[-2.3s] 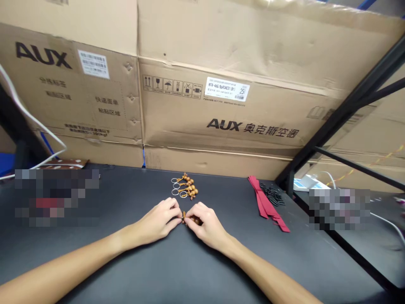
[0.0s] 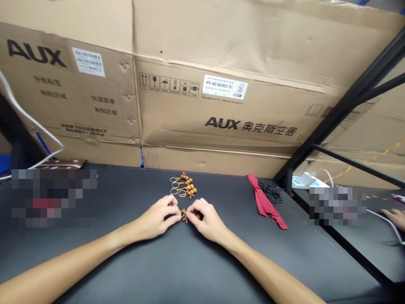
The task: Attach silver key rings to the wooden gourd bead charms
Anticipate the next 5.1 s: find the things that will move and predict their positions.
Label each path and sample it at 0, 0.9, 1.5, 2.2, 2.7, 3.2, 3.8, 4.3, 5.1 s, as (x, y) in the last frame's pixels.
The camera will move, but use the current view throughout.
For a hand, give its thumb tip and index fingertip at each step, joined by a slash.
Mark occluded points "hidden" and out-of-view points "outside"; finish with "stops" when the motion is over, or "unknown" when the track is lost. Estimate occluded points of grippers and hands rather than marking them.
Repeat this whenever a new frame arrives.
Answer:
wooden gourd charm: (193, 215) (190, 215) (189, 203) (188, 203) (188, 203) (188, 203) (190, 212) (192, 211) (192, 218)
silver key ring: hidden hidden (178, 202) (177, 201) (177, 201) (177, 201) (176, 213) (178, 213) (180, 213)
left hand: (180, 215)/(179, 221) (180, 214)/(179, 221) (173, 212)/(178, 201) (167, 210)/(166, 188) (167, 209)/(167, 189) (168, 209)/(175, 201) (176, 220)/(174, 219) (177, 215)/(178, 220) (179, 211)/(180, 215)
right hand: (188, 213)/(189, 219) (187, 214)/(187, 221) (192, 208)/(194, 197) (192, 213)/(198, 189) (194, 208)/(200, 187) (193, 208)/(195, 196) (188, 214)/(187, 216) (189, 210)/(189, 215) (185, 217)/(182, 222)

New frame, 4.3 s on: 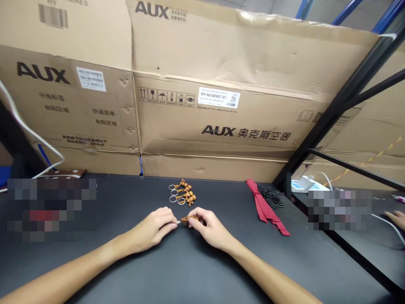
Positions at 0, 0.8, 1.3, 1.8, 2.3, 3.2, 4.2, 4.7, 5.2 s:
wooden gourd charm: (191, 220) (192, 226) (189, 229) (187, 231) (183, 233) (183, 233) (204, 208) hidden hidden
wooden gourd charm: (190, 199) (190, 199) (190, 199) (190, 199) (190, 199) (190, 199) (190, 199) (194, 206) (196, 207)
silver key ring: (177, 222) (179, 222) (177, 221) (177, 227) (177, 227) hidden hidden (172, 212) (170, 211)
silver key ring: (181, 201) (181, 201) (181, 201) (181, 201) (181, 201) (181, 201) (181, 201) (184, 206) (187, 209)
left hand: (176, 223)/(178, 229) (178, 220)/(180, 223) (174, 218)/(174, 224) (174, 223)/(173, 228) (174, 223)/(175, 229) (174, 229)/(179, 227) (166, 211)/(167, 214) (163, 210)/(169, 213) (169, 214)/(172, 211)
right hand: (189, 219)/(189, 224) (185, 225)/(182, 231) (183, 228)/(179, 232) (182, 229)/(180, 236) (181, 232)/(178, 238) (182, 231)/(179, 238) (199, 208)/(198, 203) (192, 211)/(192, 206) (195, 208)/(195, 208)

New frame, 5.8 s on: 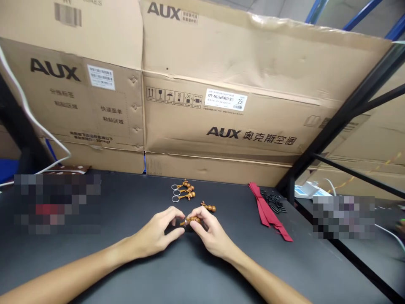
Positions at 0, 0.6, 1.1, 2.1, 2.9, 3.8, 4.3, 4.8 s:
wooden gourd charm: (193, 220) (191, 225) (192, 229) (191, 229) (189, 230) (191, 229) (193, 225) (198, 209)
silver key ring: (184, 221) (185, 232) (181, 224) (179, 221) (179, 224) (179, 224) (177, 213) (168, 214)
left hand: (182, 227)/(184, 223) (180, 228)/(181, 233) (174, 222)/(175, 228) (174, 218)/(172, 227) (176, 219)/(180, 221) (177, 221)/(177, 227) (177, 212)/(171, 222) (173, 214)/(174, 208)
right hand: (192, 220)/(190, 221) (189, 225)/(189, 227) (186, 234)/(189, 231) (184, 232)/(182, 232) (183, 233)/(182, 233) (184, 233)/(182, 233) (187, 227)/(186, 227) (198, 211)/(195, 206)

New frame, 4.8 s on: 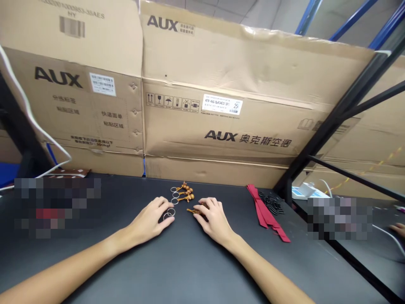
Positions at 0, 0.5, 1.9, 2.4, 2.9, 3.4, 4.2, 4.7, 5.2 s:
wooden gourd charm: (197, 211) (197, 206) (205, 202) stops
wooden gourd charm: (189, 198) (189, 198) (187, 226) (189, 230) (190, 228) (192, 225) (202, 202) stops
wooden gourd charm: (189, 192) (189, 192) (189, 192) (189, 192) (189, 192) (189, 192) (189, 192) (179, 211) (175, 220)
silver key ring: (167, 216) hidden (156, 206) stops
silver key ring: (175, 201) (175, 201) (178, 230) (177, 232) (177, 234) (180, 234) hidden hidden (163, 209)
silver key ring: (176, 194) (176, 194) (176, 194) (176, 194) (176, 194) (176, 194) (175, 195) (179, 231) (177, 238)
left hand: (172, 217)/(174, 210) (170, 212)/(175, 205) (178, 235)/(175, 238) (178, 239)/(176, 239) (178, 238)/(178, 238) (177, 235)/(177, 240) (174, 207)/(177, 198) (175, 234)/(182, 232) (177, 241)/(178, 239)
right hand: (197, 213)/(194, 208) (201, 208)/(195, 204) (187, 235)/(185, 237) (188, 231)/(186, 234) (189, 229)/(187, 232) (191, 224)/(190, 228) (198, 210)/(195, 209) (190, 227)/(182, 215) (189, 237)/(181, 235)

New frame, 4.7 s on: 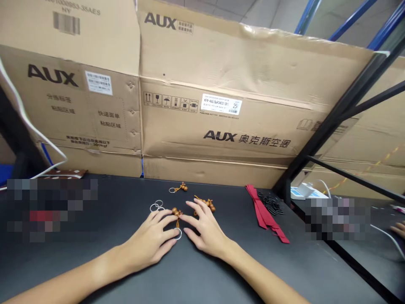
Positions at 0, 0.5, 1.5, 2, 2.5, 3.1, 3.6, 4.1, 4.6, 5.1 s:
wooden gourd charm: (177, 213) (174, 222) (187, 234) (187, 235) (189, 235) (189, 237) (190, 237) (192, 227) (198, 208) (203, 209)
silver key ring: (177, 234) (175, 241) (174, 234) (176, 232) (175, 231) (176, 230) (175, 233) (177, 235) (166, 214) (164, 209)
silver key ring: (172, 190) (172, 190) (172, 190) (172, 190) (172, 190) (172, 190) (172, 190) (172, 190) (172, 190) (174, 205)
left hand: (174, 237)/(181, 234) (175, 243)/(176, 242) (165, 230)/(171, 238) (173, 231)/(173, 240) (175, 234)/(174, 238) (174, 232)/(173, 240) (175, 236)/(174, 240) (173, 234)/(174, 242) (164, 214)/(164, 219) (175, 198)/(176, 192)
right hand: (188, 229)/(181, 217) (188, 240)/(179, 237) (188, 236)/(185, 235) (187, 233)/(185, 236) (184, 235)/(184, 239) (185, 236)/(185, 241) (185, 236)/(185, 240) (191, 226)/(190, 229) (197, 213)/(195, 212) (198, 210)/(198, 206)

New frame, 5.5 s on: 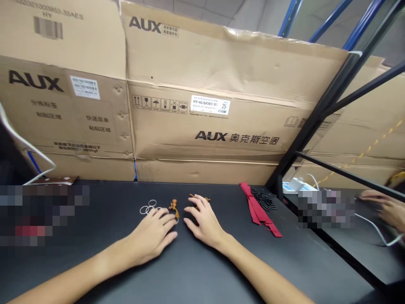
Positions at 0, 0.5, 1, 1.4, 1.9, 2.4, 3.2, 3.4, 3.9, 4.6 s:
wooden gourd charm: (174, 207) (174, 229) (178, 229) (184, 238) (186, 235) (185, 233) (185, 238) (183, 240) (188, 229) (197, 210)
silver key ring: (170, 223) (173, 248) (171, 240) (169, 245) (171, 239) (169, 238) (168, 237) (169, 234) (168, 234) (159, 213)
left hand: (176, 231)/(179, 223) (170, 250)/(176, 249) (166, 241)/(169, 248) (163, 241)/(169, 245) (167, 238)/(169, 247) (167, 237)/(166, 245) (168, 238)/(168, 243) (166, 235)/(167, 244) (165, 235)/(166, 242) (159, 220)/(165, 208)
right hand: (187, 219)/(184, 211) (185, 239)/(178, 238) (181, 242)/(178, 239) (182, 239)/(181, 240) (181, 237)/(181, 237) (180, 234)/(181, 236) (178, 239)/(181, 241) (176, 244)/(179, 245) (183, 229)/(184, 231) (192, 214)/(189, 202)

